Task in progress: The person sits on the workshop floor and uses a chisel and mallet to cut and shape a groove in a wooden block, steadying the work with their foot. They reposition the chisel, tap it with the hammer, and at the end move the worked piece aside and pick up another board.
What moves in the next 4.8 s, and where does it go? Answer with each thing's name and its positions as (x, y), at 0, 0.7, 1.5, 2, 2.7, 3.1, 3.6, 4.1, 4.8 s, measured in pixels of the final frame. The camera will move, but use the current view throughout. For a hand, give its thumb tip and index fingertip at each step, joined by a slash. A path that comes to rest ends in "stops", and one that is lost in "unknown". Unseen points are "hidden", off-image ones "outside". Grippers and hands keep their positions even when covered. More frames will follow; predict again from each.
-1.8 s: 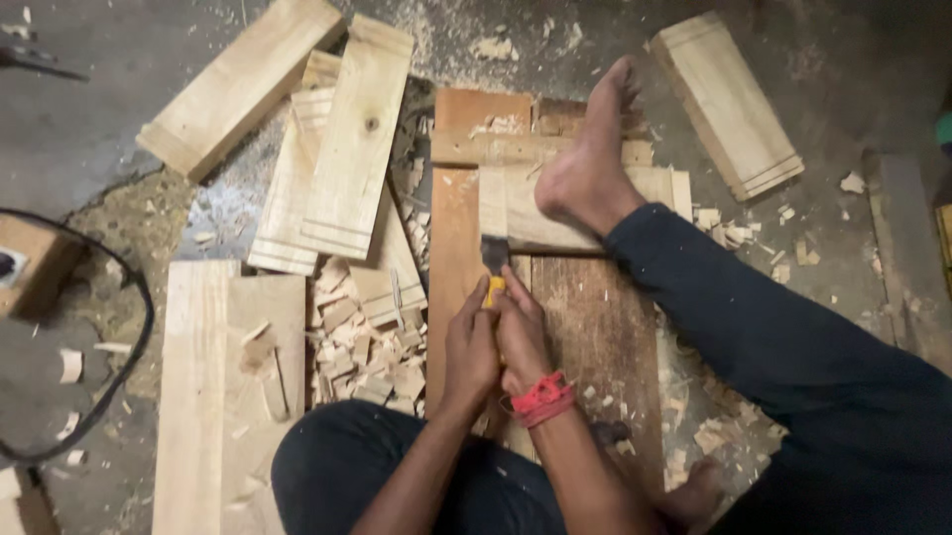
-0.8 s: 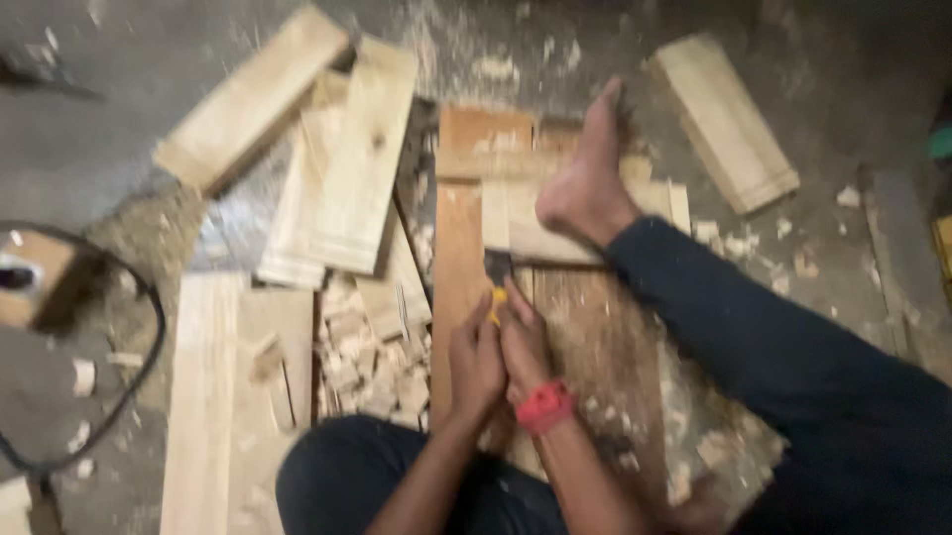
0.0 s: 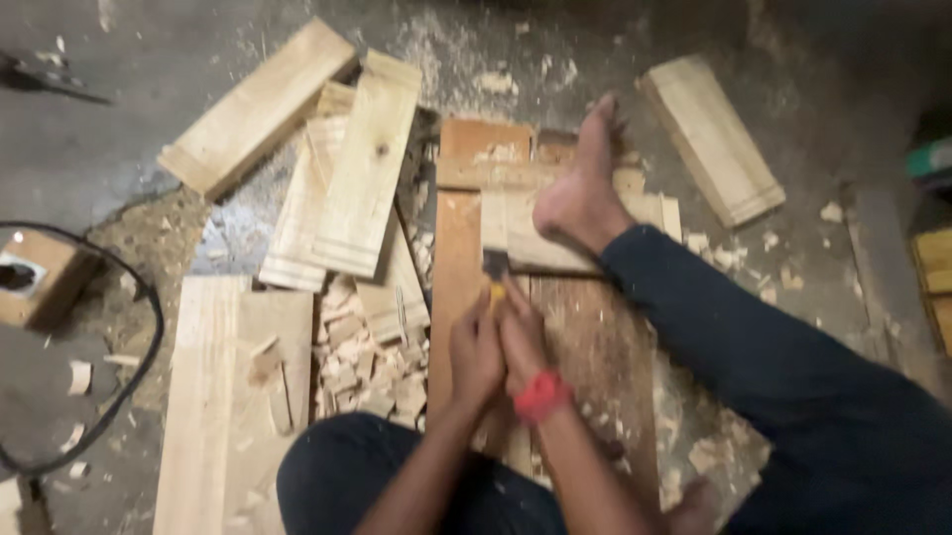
yellow-handled chisel: (498, 297) (499, 283) (499, 286) (500, 277) (498, 283) (495, 211) (589, 438) (751, 482) (740, 504)
left hand: (491, 303)/(488, 286) (489, 297)/(485, 280) (491, 297)/(488, 282) (490, 294)/(487, 274) (491, 287)/(489, 270) (487, 212)/(491, 217) (535, 407)/(523, 361) (485, 317)/(445, 277) (512, 266)/(477, 166)
right hand: (499, 294)/(502, 267) (496, 299)/(502, 272) (500, 287)/(505, 262) (496, 284)/(505, 252) (498, 277)/(500, 255) (491, 204)/(495, 182) (578, 462)/(588, 427) (729, 506)/(744, 472) (730, 519)/(748, 490)

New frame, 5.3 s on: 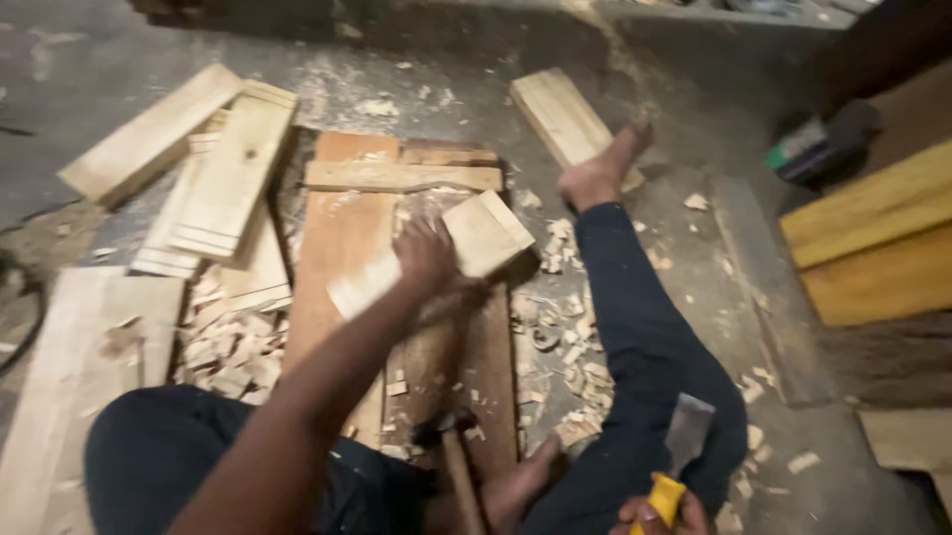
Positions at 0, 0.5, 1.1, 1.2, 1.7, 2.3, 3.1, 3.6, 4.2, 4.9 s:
yellow-handled chisel: (666, 489) (662, 468) (681, 467) (684, 464) (676, 454) (659, 458) (586, 448) (515, 473) (446, 458) (313, 341)
pale wooden block with notched ends: (434, 257) (429, 307) (433, 271) (430, 267) (422, 261) (406, 301) (416, 306) stops
left hand: (480, 281)/(440, 227) (413, 291)/(479, 273) (462, 265)/(446, 248) (465, 260)/(445, 247) (454, 231)/(408, 232) (399, 321)/(347, 275) (340, 339)/(332, 324) (390, 374)/(365, 324) (390, 395)/(384, 337) (353, 340)/(338, 323)
right hand: (645, 505)/(656, 477) (646, 489)/(655, 462) (663, 481)/(668, 452) (667, 475)/(671, 445) (659, 469)/(665, 440) (637, 474)/(650, 450) (569, 469)/(573, 444) (499, 502)/(503, 464) (448, 480)/(437, 451) (443, 405)/(431, 410)

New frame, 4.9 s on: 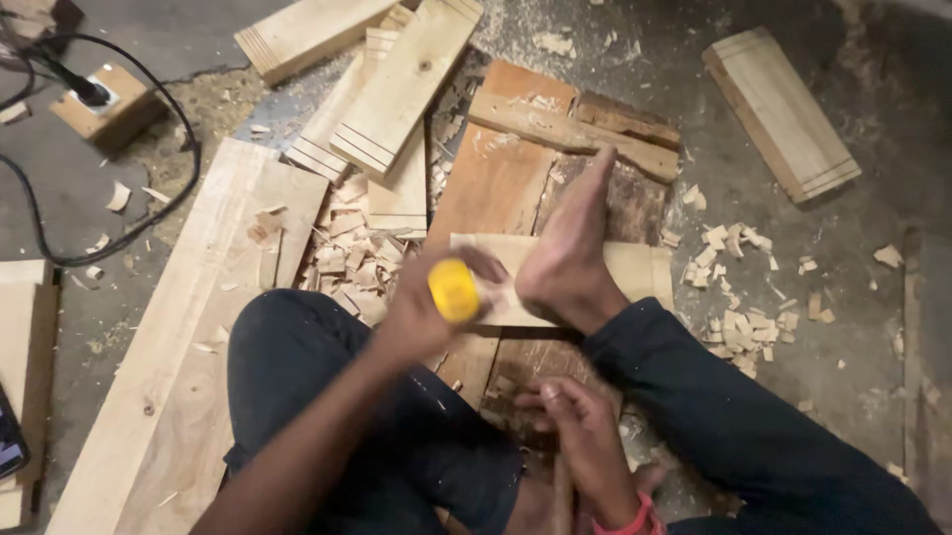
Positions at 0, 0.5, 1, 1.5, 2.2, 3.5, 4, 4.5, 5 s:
yellow-handled chisel: (460, 293) (446, 230) (431, 231) (451, 213) (421, 212) (375, 244) (415, 220) (439, 222) (430, 218)
left hand: (499, 304)/(489, 282) (480, 234)/(470, 237) (473, 237)/(455, 241) (490, 224)/(469, 227) (446, 221)/(439, 222) (277, 199)/(320, 221) (444, 225)/(436, 228) (476, 234)/(461, 237) (461, 229)/(450, 233)
right hand: (548, 388)/(530, 386) (532, 230)/(573, 180) (552, 416)/(571, 440) (554, 409)/(571, 434) (552, 411)/(569, 435) (499, 283)/(485, 289) (567, 378)/(565, 377) (553, 418)/(567, 421) (555, 418)/(569, 426)

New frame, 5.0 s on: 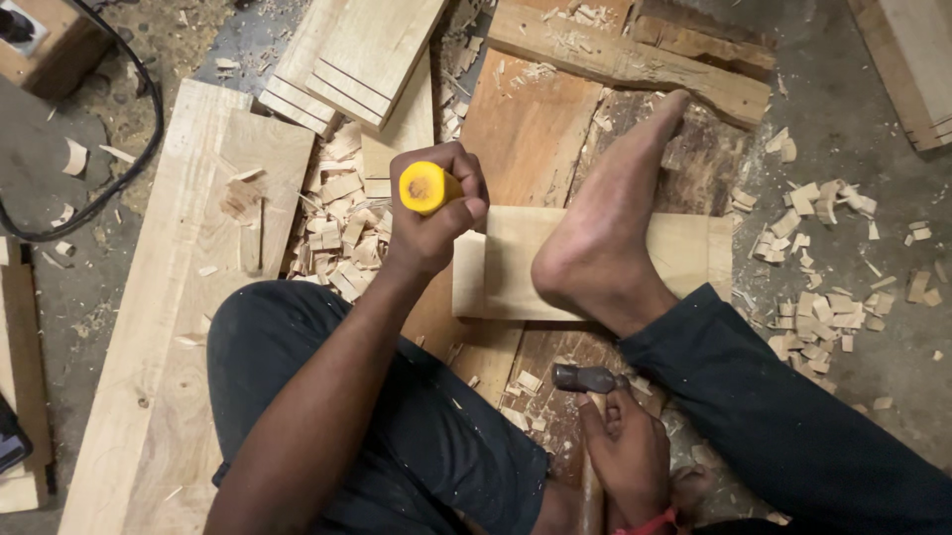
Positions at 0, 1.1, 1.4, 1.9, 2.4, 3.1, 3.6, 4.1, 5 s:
yellow-handled chisel: (437, 190) (427, 175) (423, 183) (422, 184) (425, 190) (441, 183) (450, 173) (495, 170) (489, 159)
ball-peen hammer with wooden handle: (593, 438) (597, 441) (596, 441) (595, 440) (595, 440) (600, 441) (632, 397) (595, 188) (654, 279)
left hand: (476, 205)/(464, 206) (457, 185)/(449, 191) (453, 194)/(447, 197) (450, 197)/(444, 199) (456, 203)/(448, 204) (471, 195)/(460, 198) (495, 184)/(481, 191) (533, 188)/(516, 182) (530, 175)/(511, 174)
right hand: (583, 400)/(597, 406) (587, 396)/(605, 409) (586, 395)/(604, 410) (585, 395)/(605, 415) (585, 396)/(602, 408) (582, 439)/(603, 398) (615, 421)/(633, 344) (585, 226)/(591, 132) (641, 304)/(658, 207)

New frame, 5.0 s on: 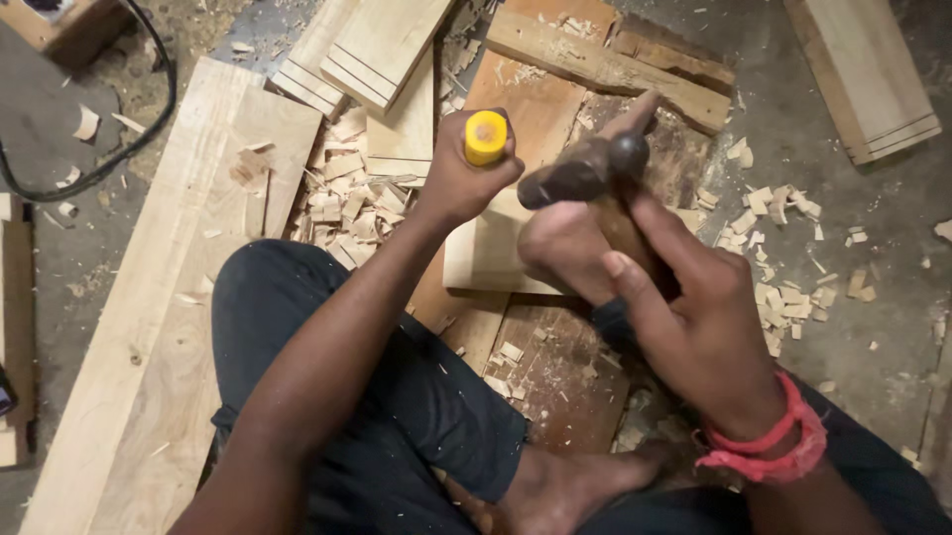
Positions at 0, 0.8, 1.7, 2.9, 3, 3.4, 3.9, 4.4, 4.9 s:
yellow-handled chisel: (483, 144) (475, 154) (492, 173) (479, 177) (479, 179) (483, 191) (478, 192) (492, 197) (479, 190)
ball-peen hammer with wooden handle: (625, 238) (631, 247) (686, 251) (651, 214) (730, 134) (545, 194) (614, 276) (782, 323) (604, 254)
left hand: (519, 160)/(502, 159) (514, 172)/(497, 169) (522, 189)/(506, 188) (513, 193)/(497, 194) (512, 197)/(499, 196) (514, 203)/(503, 196) (527, 207)/(497, 210) (517, 217)/(505, 214) (527, 205)/(500, 209)
right hand: (614, 260)/(629, 176) (621, 273)/(636, 196) (645, 149)/outside (636, 245)/(638, 196) (684, 224)/(702, 148) (536, 222)/(529, 122) (598, 298)/(615, 210) (759, 198)/outside (601, 286)/(616, 202)

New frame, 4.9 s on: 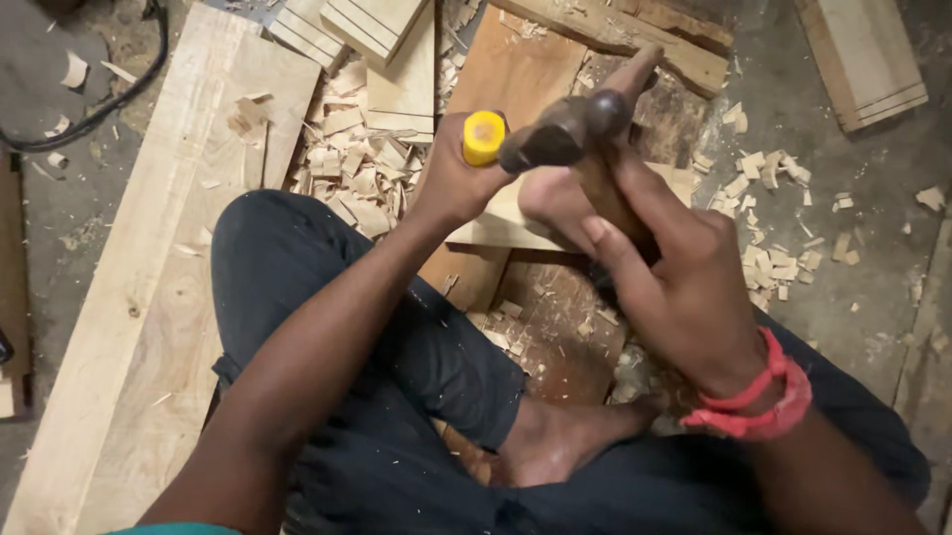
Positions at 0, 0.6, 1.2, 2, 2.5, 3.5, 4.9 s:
yellow-handled chisel: (480, 144) (486, 162) (494, 170) (481, 173) (479, 193) (462, 94) (495, 95)
ball-peen hammer with wooden handle: (607, 198) (628, 213) (569, 184) (638, 244) (682, 201) (650, 330) hidden
left hand: (529, 160)/(501, 164) (519, 181)/(504, 179) (523, 188)/(511, 178) (511, 192)/(498, 191) (508, 210)/(494, 207) (501, 110)/(487, 108) (523, 118)/(512, 113)
right hand: (604, 230)/(621, 144) (601, 238)/(628, 128) (547, 187)/(552, 84) (619, 271)/(647, 187) (661, 247)/(705, 151) (631, 343)/(646, 295) (537, 86)/outside

